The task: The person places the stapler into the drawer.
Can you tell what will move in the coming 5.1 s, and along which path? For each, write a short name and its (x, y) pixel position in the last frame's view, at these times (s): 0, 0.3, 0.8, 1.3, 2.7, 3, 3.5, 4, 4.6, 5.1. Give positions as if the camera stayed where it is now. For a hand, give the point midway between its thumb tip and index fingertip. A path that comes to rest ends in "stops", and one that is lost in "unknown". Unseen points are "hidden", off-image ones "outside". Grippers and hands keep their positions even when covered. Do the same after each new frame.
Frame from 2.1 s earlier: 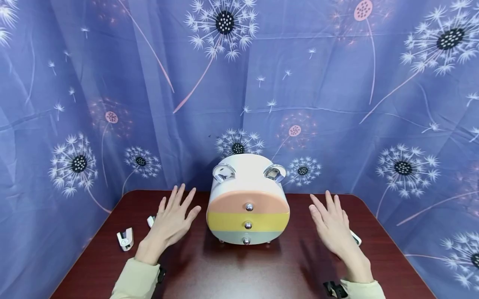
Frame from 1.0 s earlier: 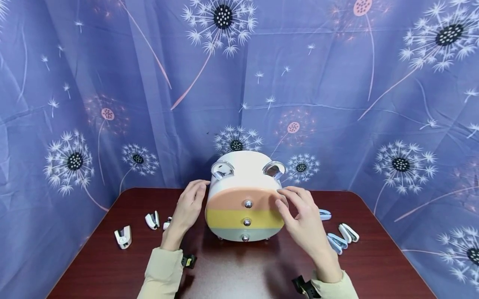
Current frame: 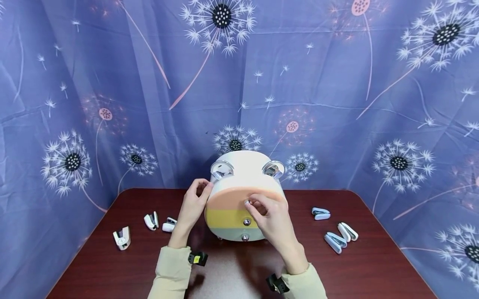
peach drawer with silver knob: (247, 200) (247, 200) (247, 203) (247, 212) (250, 240) stops
right hand: (247, 203) (245, 204) (247, 208) (249, 220) (252, 252) (251, 253) (277, 247) (329, 209) (349, 207) (333, 230)

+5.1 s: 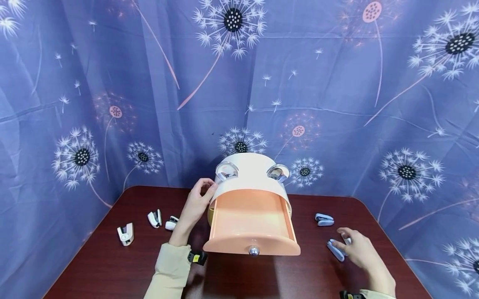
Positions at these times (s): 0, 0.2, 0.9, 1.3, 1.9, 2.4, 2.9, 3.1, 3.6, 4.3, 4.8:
light blue mini stapler: (336, 249) (336, 249) (336, 248) (337, 242) (337, 227) (325, 213) (299, 209) (285, 208) (254, 213) (234, 219) (233, 216)
right hand: (337, 237) (337, 243) (339, 251) (338, 243) (337, 228) (326, 213) (300, 208) (286, 209) (255, 215) (235, 218) (233, 217)

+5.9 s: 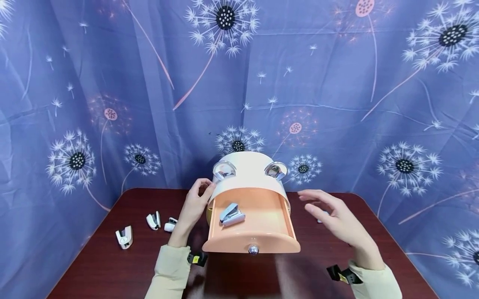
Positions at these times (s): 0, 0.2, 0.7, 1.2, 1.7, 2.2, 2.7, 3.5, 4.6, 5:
white mini stapler: (352, 236) (352, 236) (352, 236) (352, 236) (350, 236) (351, 235) (352, 234) (358, 210) (282, 207) (265, 209)
right hand: (306, 202) (327, 201) (349, 210) (356, 225) (356, 230) unknown

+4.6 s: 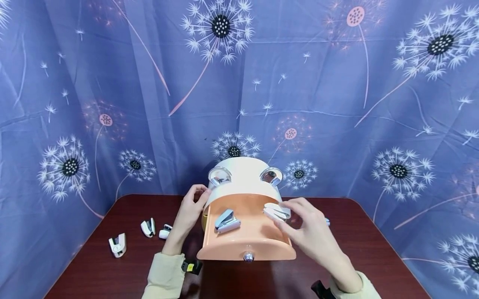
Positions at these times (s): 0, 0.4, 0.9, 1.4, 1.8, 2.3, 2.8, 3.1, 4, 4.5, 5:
white mini stapler: (277, 213) (260, 214) (251, 215) (245, 218) stops
light blue mini stapler: (326, 222) (326, 222) (326, 222) (326, 222) (326, 222) (326, 222) (326, 222) (326, 222) (316, 220) stops
right hand: (279, 214) (261, 216) (253, 218) (247, 224) (244, 221) (271, 210) (310, 202) (316, 205) (311, 219) (315, 223) (316, 224)

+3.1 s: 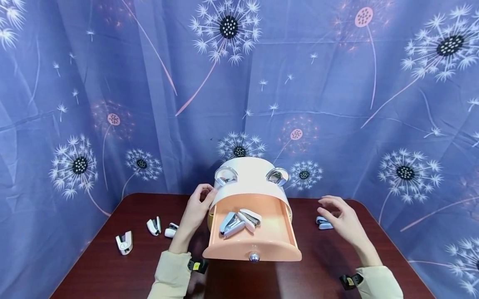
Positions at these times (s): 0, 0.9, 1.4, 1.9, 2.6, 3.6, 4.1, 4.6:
light blue mini stapler: (324, 223) (321, 221) (321, 221) (322, 222) (321, 220) (299, 223) (275, 222) (269, 224)
right hand: (321, 206) (316, 220) (320, 224) (322, 225) (319, 222) (294, 227) (272, 227) (267, 232)

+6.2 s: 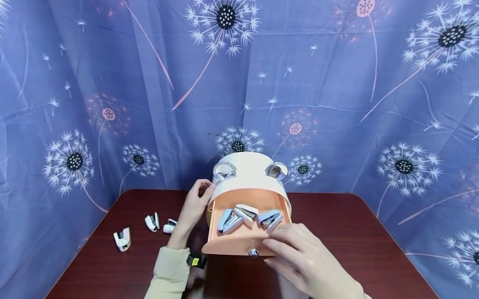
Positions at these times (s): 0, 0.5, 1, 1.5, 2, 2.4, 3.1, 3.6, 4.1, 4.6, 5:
peach drawer with silver knob: (252, 245) (252, 244) (252, 245) (252, 227) (251, 210) (250, 203) stops
right hand: (267, 252) (254, 260) (253, 256) (254, 237) (252, 218) (251, 208) (252, 208) (288, 191) (290, 183) (286, 186) (286, 189)

